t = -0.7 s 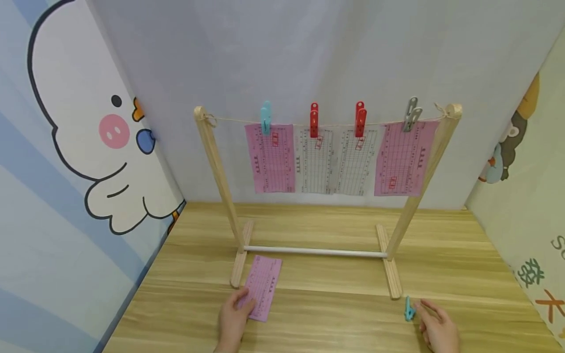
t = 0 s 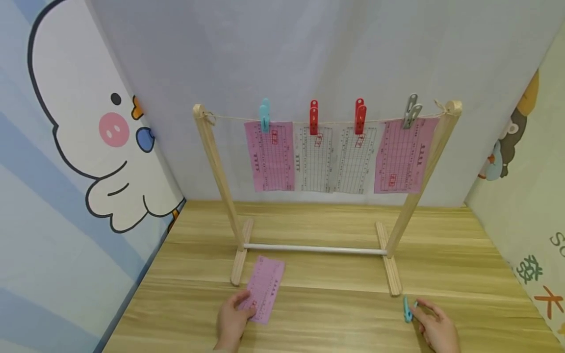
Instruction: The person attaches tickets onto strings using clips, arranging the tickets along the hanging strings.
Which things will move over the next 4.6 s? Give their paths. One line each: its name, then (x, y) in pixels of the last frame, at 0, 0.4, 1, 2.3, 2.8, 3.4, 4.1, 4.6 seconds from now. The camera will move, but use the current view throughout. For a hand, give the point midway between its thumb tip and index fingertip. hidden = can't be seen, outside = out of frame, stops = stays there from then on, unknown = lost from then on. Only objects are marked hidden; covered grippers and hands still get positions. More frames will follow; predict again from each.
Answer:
pink paper ticket: (264, 289) (263, 297) (263, 297) (257, 266) (257, 245) (247, 218) (239, 168) (235, 160)
light blue plastic clip: (407, 311) (407, 314) (409, 311) (390, 258) (380, 233) (338, 191) (286, 127) (253, 102)
left hand: (251, 293) (247, 292) (249, 286) (241, 258) (238, 241) (228, 216) (222, 174) (219, 165)
right hand: (403, 296) (402, 295) (396, 298) (379, 250) (372, 226) (337, 187) (285, 128) (250, 101)

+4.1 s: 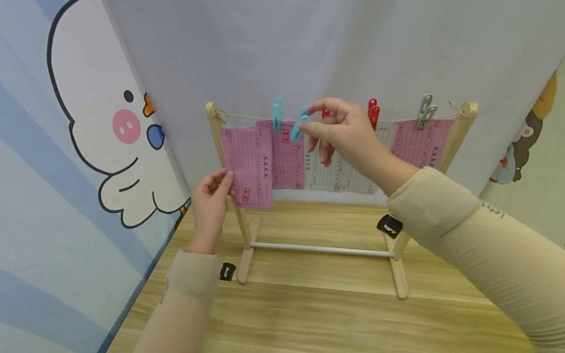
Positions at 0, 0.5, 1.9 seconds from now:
light blue plastic clip: (299, 126) (267, 101) (242, 114)
left hand: (232, 172) (229, 163) (228, 158)
right hand: (297, 127) (262, 99) (238, 111)

